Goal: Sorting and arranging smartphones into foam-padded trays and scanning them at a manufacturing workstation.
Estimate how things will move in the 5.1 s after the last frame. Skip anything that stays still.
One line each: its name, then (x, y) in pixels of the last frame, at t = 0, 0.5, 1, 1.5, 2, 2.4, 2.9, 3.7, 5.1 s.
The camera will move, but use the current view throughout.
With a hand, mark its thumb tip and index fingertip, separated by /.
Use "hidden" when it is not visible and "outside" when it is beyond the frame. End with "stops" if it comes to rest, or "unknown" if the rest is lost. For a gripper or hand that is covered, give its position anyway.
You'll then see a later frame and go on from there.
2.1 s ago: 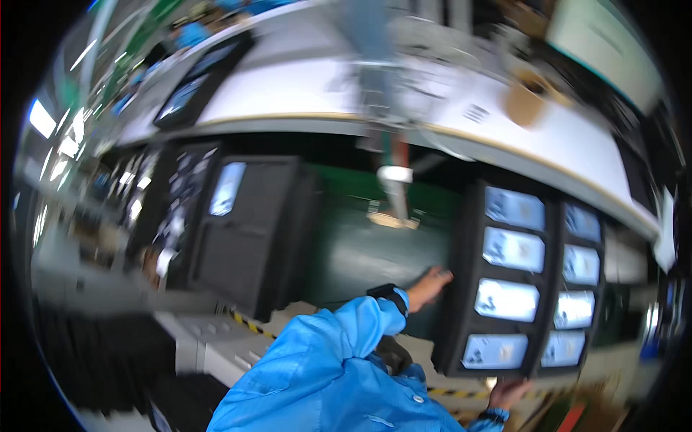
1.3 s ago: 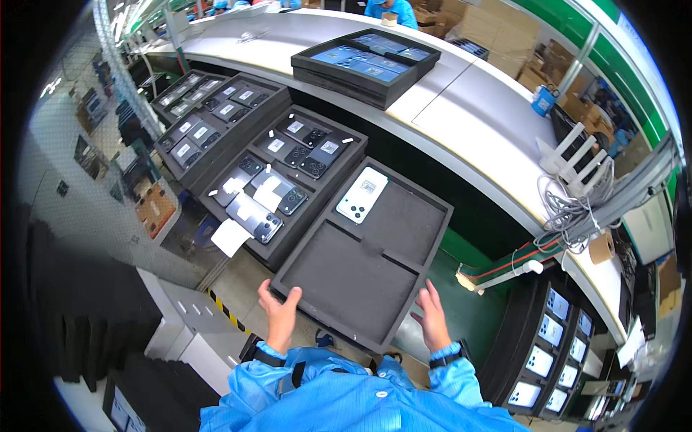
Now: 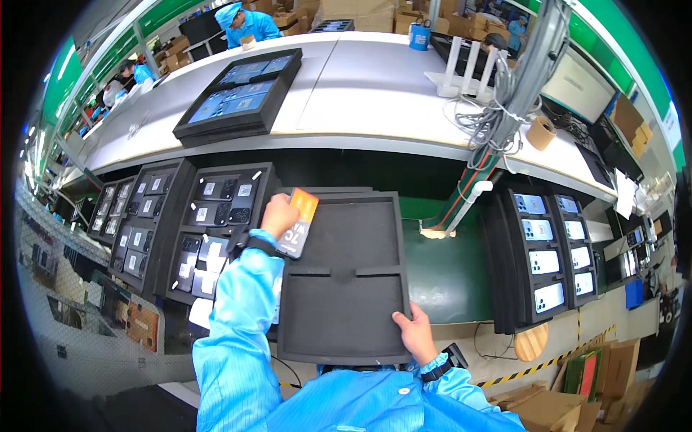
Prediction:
black foam tray: (344, 276) (361, 266) (110, 315) hidden hidden hidden hidden hidden hidden
light blue smartphone: (296, 224) (240, 358) (316, 399) outside outside outside (426, 410) (567, 338) (577, 299)
black barcode scanner: hidden hidden hidden hidden hidden hidden (595, 263) (595, 263) (603, 285)
left hand: (297, 210)/(292, 204) (217, 360)/(221, 347) (290, 414)/(282, 400) outside outside outside (418, 414)/(426, 411) (578, 334)/(576, 334) (582, 287)/(578, 285)
right hand: (394, 314)/(395, 301) (432, 294)/(423, 285) (164, 264)/(161, 260) unknown

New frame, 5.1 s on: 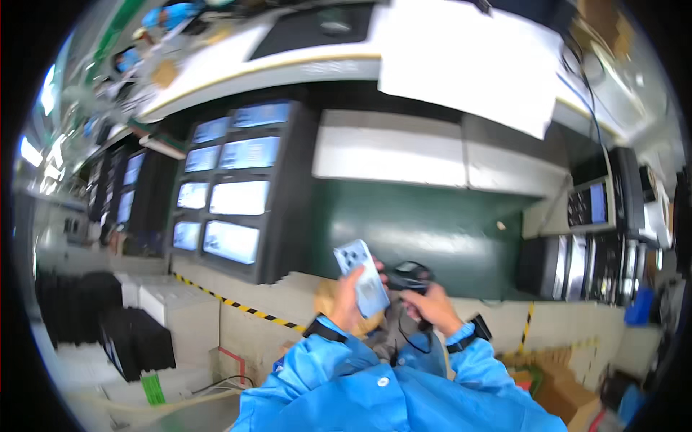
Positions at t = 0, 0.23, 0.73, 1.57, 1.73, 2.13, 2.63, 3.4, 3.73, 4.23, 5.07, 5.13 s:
light blue smartphone: (361, 278) (345, 323) (320, 358) (314, 344) (310, 351) (304, 352) (320, 328) (322, 331) (321, 329) (325, 316) (375, 254) (383, 243)
black barcode scanner: (411, 281) (476, 251) (464, 255) stops
white printed label: hidden hidden hidden hidden hidden hidden hidden (592, 254) (597, 254) (366, 309) (397, 243) (401, 226)
left hand: (356, 259)/(371, 252) (345, 317)/(356, 309) (314, 354)/(323, 346) (310, 339)/(320, 329) (305, 345)/(315, 334) (296, 345)/(309, 340) (315, 320)/(331, 311) (318, 322)/(334, 310) (315, 324)/(334, 311) (316, 307)/(328, 296) (363, 252)/(362, 244) (367, 244)/(365, 234)
right hand: (403, 288)/(405, 293) (466, 250)/(471, 247) (457, 284)/(474, 267) (431, 325)/(434, 317) (429, 318)/(433, 319) (440, 280)/(439, 281) (561, 262)/(561, 252) (589, 243)/(577, 231) (591, 247)/(577, 243) (377, 320)/(371, 316) (392, 268)/(398, 260) (403, 247)/(407, 240)

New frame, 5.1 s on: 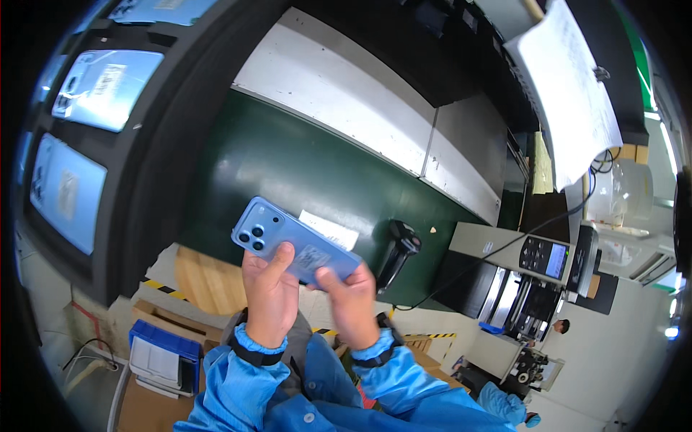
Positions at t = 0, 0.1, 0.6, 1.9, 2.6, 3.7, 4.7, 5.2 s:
light blue smartphone: (296, 244) (315, 231) (489, 86) hidden hidden hidden hidden hidden
white printed label: (329, 230) (343, 209) hidden hidden hidden hidden hidden hidden
left hand: (283, 241)/(278, 224) (295, 230)/(289, 211) (320, 198)/(312, 172) (156, 329)/(156, 322) unknown
right hand: (320, 268)/(324, 255) (344, 243)/(347, 231) (489, 87)/(490, 74) (183, 353)/(182, 339) unknown

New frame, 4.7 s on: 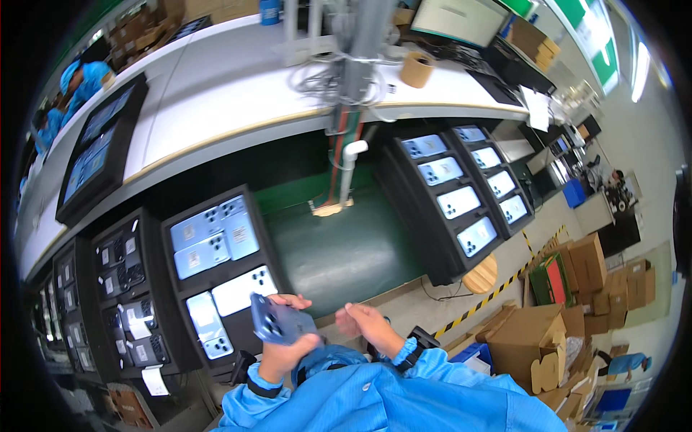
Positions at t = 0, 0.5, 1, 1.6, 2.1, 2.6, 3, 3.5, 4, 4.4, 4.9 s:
light blue smartphone: (283, 322) (455, 308) (367, 286) (258, 186) (277, 191) (306, 256) (311, 270) (318, 287) hidden hidden hidden
stack of black foam trays with blue phones: (222, 279) (222, 279) (222, 279) (223, 276) (228, 278) (240, 275) (249, 278) (244, 279) (272, 272) (286, 270) (276, 273)
left hand: (317, 338)/(286, 301) (454, 328)/(466, 308) (262, 379)/(255, 389) (269, 354)/(247, 356) (248, 367)/(245, 348) (275, 336)/(283, 319) (281, 346)/(290, 332) (231, 353)/(238, 341) (280, 361)/(288, 350) (268, 331)/(277, 325) (248, 325)/(260, 320)
right hand: (350, 307)/(340, 309) (455, 285)/(432, 296) (360, 278)/(339, 279) (243, 184)/(243, 184) (263, 185)/(260, 186) (287, 235)/(278, 249) (294, 232)/(284, 245) (296, 271)/(293, 280) unknown

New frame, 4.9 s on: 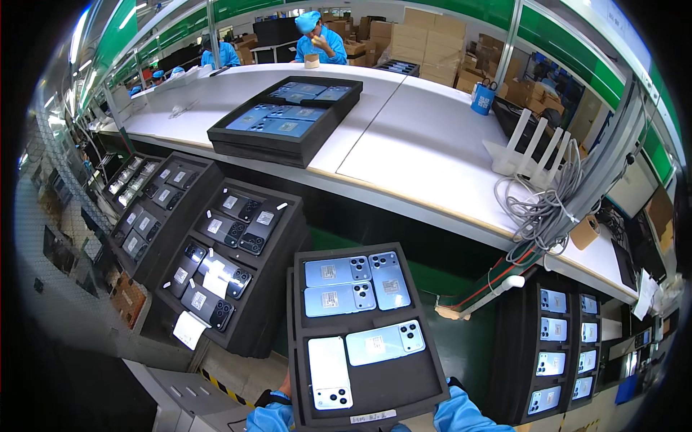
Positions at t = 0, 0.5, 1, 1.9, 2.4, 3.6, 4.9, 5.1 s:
light blue smartphone: hidden hidden hidden hidden (335, 132) (415, 374) (570, 380) (575, 385)
stack of black foam trays with blue phones: (365, 333) (370, 361) (389, 340) (325, 74) (280, 79) (300, 80) stops
left hand: (302, 352)/(315, 355) (291, 401)/(305, 402) (294, 382)/(312, 382) (216, 80)/(234, 84) (221, 99)/(233, 107) (418, 391)/(418, 358) (354, 404)/(356, 401) (374, 404)/(375, 401)

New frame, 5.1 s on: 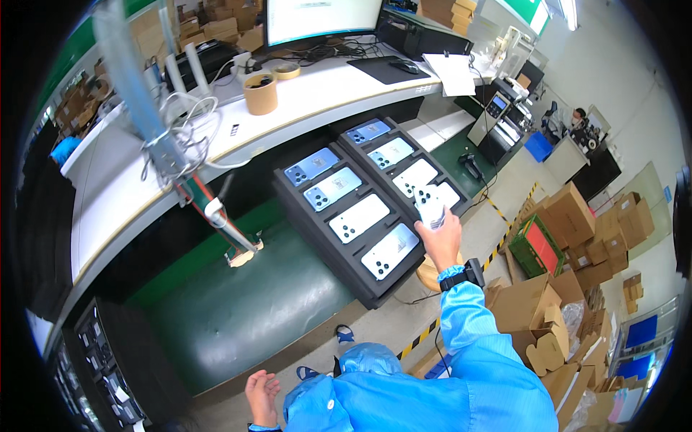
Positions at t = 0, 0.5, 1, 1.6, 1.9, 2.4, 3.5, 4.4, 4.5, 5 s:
light blue smartphone: (429, 207) (423, 211) (444, 203) hidden hidden hidden hidden hidden hidden (441, 209)
stack of black foam trays with blue phones: hidden hidden hidden hidden hidden hidden (174, 277) (177, 329) (177, 335) (172, 339)
left hand: (261, 376)/(262, 372) (291, 350)/(291, 347) (268, 342)/(269, 339) (178, 310)/(173, 309) (197, 313)/(179, 303) (195, 314)/(178, 305) (169, 308)/(176, 307) (214, 399)/(223, 392) (214, 409)/(222, 399) (267, 399)/(272, 393)
right hand: (420, 225)/(447, 206) (421, 218)/(444, 200) (399, 213)/(404, 199) (246, 199)/(247, 205) (254, 199)/(258, 204) (219, 244)/(216, 252) (220, 236)/(216, 241) (257, 310)/(266, 323) (257, 321)/(262, 333) (298, 355)/(300, 358)

